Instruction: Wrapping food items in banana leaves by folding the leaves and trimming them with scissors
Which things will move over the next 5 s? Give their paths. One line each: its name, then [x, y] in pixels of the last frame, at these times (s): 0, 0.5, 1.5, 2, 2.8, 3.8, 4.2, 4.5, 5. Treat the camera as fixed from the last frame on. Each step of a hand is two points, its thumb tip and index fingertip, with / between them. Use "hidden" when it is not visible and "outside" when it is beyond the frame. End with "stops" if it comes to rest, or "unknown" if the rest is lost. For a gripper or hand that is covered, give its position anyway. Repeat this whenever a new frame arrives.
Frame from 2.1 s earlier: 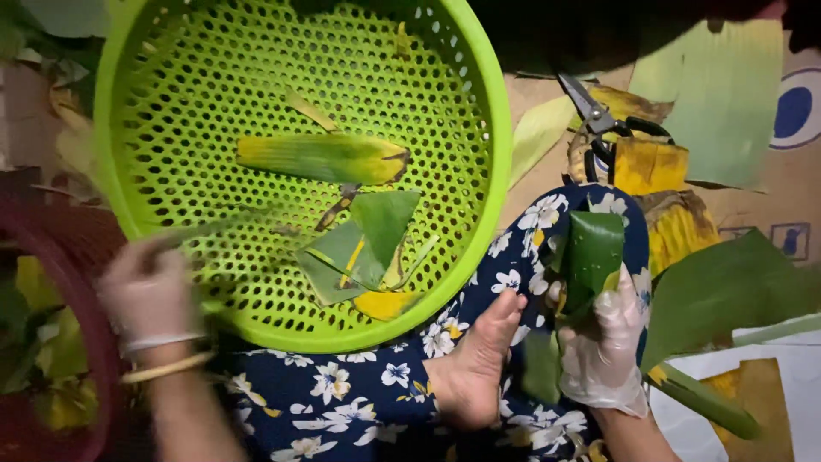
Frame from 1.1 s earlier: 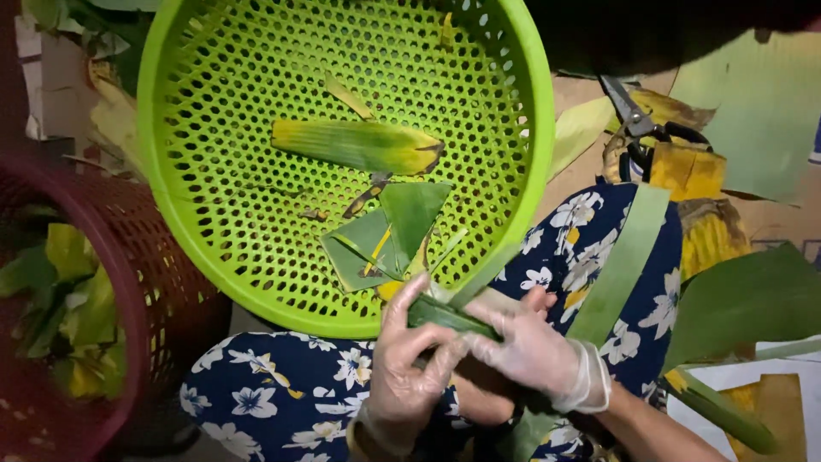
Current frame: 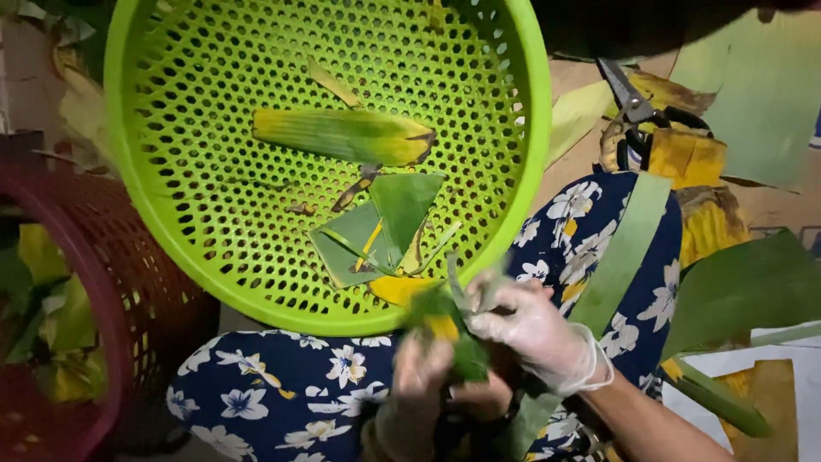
folded banana leaf parcel: [446, 329] [438, 333] [437, 293] [435, 291] [420, 283] hidden hidden hidden hidden
thin leaf tying strip: [470, 293] [492, 293] [445, 282] [426, 310] [419, 293] hidden hidden hidden hidden
long ribbed green-yellow leaf piece: [343, 136] [343, 136] [343, 136] [343, 136] [343, 136] [343, 136] [343, 136] [343, 137] [503, 141]
bunch of green leaf offcuts: [381, 227] [381, 227] [381, 227] [381, 227] [381, 227] [381, 227] [385, 231] [415, 224] [413, 152]
left hand: [446, 356]/[442, 332] [440, 368]/[420, 298] [416, 286]/[412, 264] [422, 315]/[417, 289] [414, 305]/[398, 286] outside [341, 279]/[335, 220] [283, 186]/[290, 141] [412, 225]/[410, 219]
right hand: [467, 324]/[467, 325] [477, 337]/[469, 319] [466, 296]/[456, 295] [458, 292]/[449, 283] [449, 320]/[448, 287] [493, 258]/[470, 230] [413, 245]/[385, 228] [418, 208]/[421, 205] [413, 195]/[435, 192]

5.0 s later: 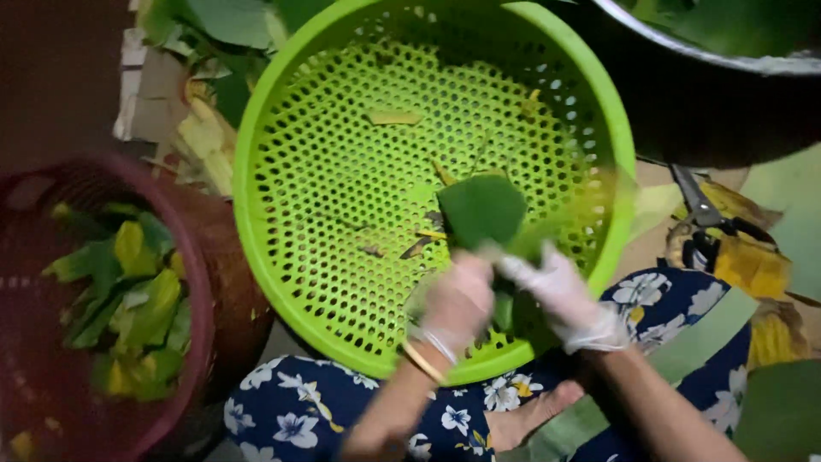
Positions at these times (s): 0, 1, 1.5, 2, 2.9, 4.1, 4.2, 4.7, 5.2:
green plastic colander: [434, 186] [470, 129] [460, 86] [447, 32] [338, 84] stops
long ribbed green-yellow leaf piece: [571, 221] hidden hidden [650, 38] [728, 122] [618, 152] stops
bunch of green leaf offcuts: [482, 216] hidden hidden [601, 14] [475, 126] stops
long pale green leaf strip: [703, 334] [703, 334] [703, 334] [703, 334] [703, 334] [538, 228] [529, 243] [570, 228] [580, 248]
broad dark green leaf piece: [785, 411] [785, 411] [785, 411] [785, 411] [785, 411] outside outside outside outside
bunch of yellow leaf scraps: hidden hidden [448, 287] [462, 273] [650, 194] [539, 221] [539, 221] [548, 201] [549, 218]
yellow-brown leaf piece: [752, 267] [752, 267] [752, 267] [752, 267] [752, 267] [752, 267] [752, 267] [752, 267] [736, 187]
left hand: [474, 283]/[471, 276] [348, 300]/[336, 290] [342, 205]/[331, 203] [469, 325]/[438, 332] [391, 361]/[372, 335] [518, 271]/[515, 242] [500, 321]/[505, 244] [516, 259]/[552, 203] [524, 237]/[556, 222]

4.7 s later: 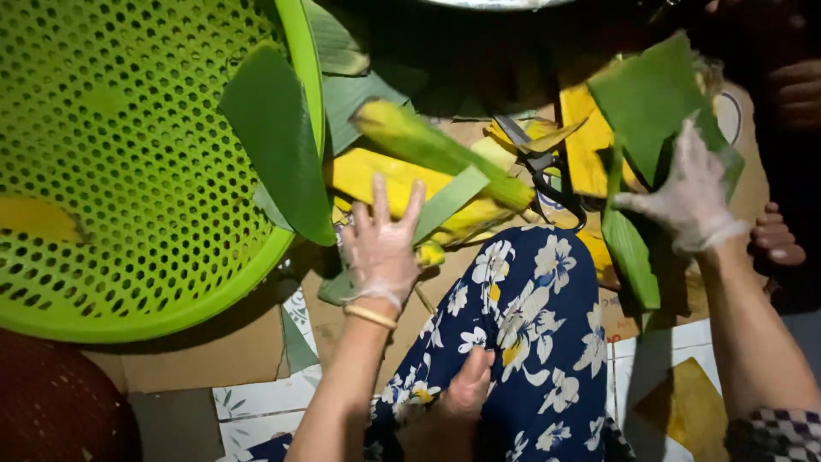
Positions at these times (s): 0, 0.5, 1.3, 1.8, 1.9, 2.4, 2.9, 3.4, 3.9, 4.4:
long ribbed green-yellow leaf piece: [443, 154] [443, 154] [443, 154] [443, 154] [443, 154] [443, 154] [443, 154] [394, 103] hidden hidden
long pale green leaf strip: [446, 203] [458, 215] [385, 264] hidden hidden hidden hidden hidden hidden hidden
black-handled scissors: [539, 162] [539, 162] [539, 162] [539, 162] [539, 162] [539, 162] [539, 162] [539, 162] [542, 176] [545, 180]
broad dark green leaf piece: [652, 109] [658, 118] [655, 40] [446, 243] [381, 202] [379, 202] [362, 199] [367, 186] hidden hidden
bunch of yellow leaf scraps: [404, 193] [407, 215] [397, 248] [333, 269] [337, 265] [336, 280] [327, 277] [327, 265] [348, 248] [349, 238]
yellow-brown leaf piece: [588, 139] [574, 124] [586, 69] [377, 211] [419, 262] [438, 263] [429, 254] [410, 251] [419, 361] [425, 356]
left hand: [402, 254]/[416, 187] [398, 232]/[424, 208] [380, 305]/[375, 263] [373, 303]/[360, 288] [364, 305]/[359, 300] [352, 295]/[325, 269] [345, 307]/[327, 289] [343, 305]/[341, 279] [366, 264]/[327, 235] [367, 272]/[372, 259]
right hand: [616, 195]/[697, 112] [570, 163]/[630, 94] [619, 118]/[625, 102] [401, 319]/[391, 271] [494, 283]/[480, 234] [639, 406]/[659, 385] [621, 286]/[619, 269] [442, 154]/[452, 131] [487, 173]/[503, 163] [621, 113]/[620, 101]

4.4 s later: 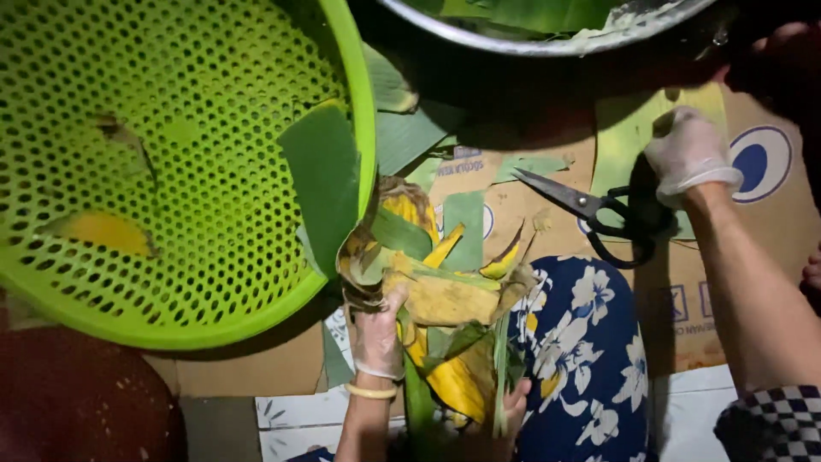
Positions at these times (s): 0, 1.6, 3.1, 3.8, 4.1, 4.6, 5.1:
green plastic colander: [167, 148] [167, 148] [414, 7] [440, 89] [455, 113] [395, 134] [460, 119]
bunch of green leaf offcuts: [321, 182] [321, 182] [321, 182] [321, 182] [321, 182] [321, 182] [103, 177]
wide pale green leaf sheet: [654, 154] [436, 244] [304, 177] hidden hidden hidden hidden
bunch of yellow leaf scraps: [385, 263] [365, 269] [305, 308] [114, 270] stops
yellow-brown leaf piece: [455, 382] [433, 389] hidden hidden hidden hidden hidden
left hand: [401, 296]/[406, 284] [382, 319]/[401, 297] [246, 231]/[256, 225] [468, 353]/[438, 297] [377, 309]/[376, 289] [301, 278]/[208, 236] [160, 221]/[14, 196]
right hand: [657, 148]/[656, 135] [700, 28]/[685, 46] [622, 5]/[619, 11] [513, 377]/[532, 374] [506, 391]/[512, 370] [505, 391]/[528, 401] [504, 398]/[512, 378]

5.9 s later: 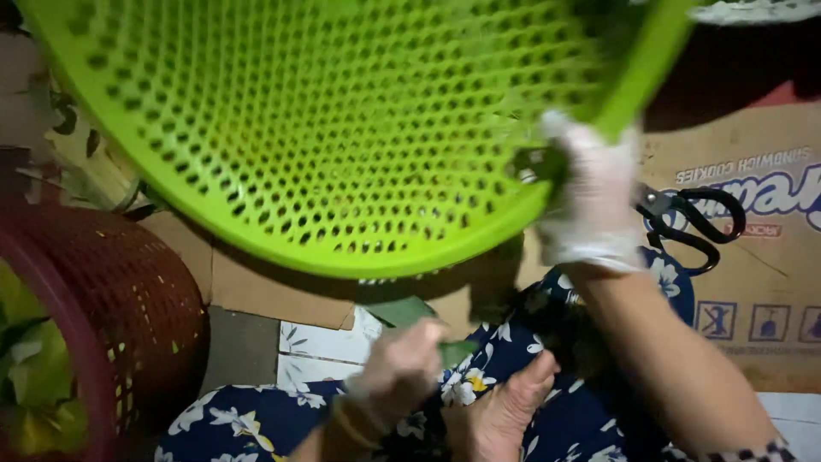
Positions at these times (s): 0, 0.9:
green plastic colander: [359, 96] [334, 101]
left hand: [438, 337]/[452, 332] [304, 128]/[297, 94]
right hand: [531, 387]/[534, 363] [540, 241]/[544, 230]

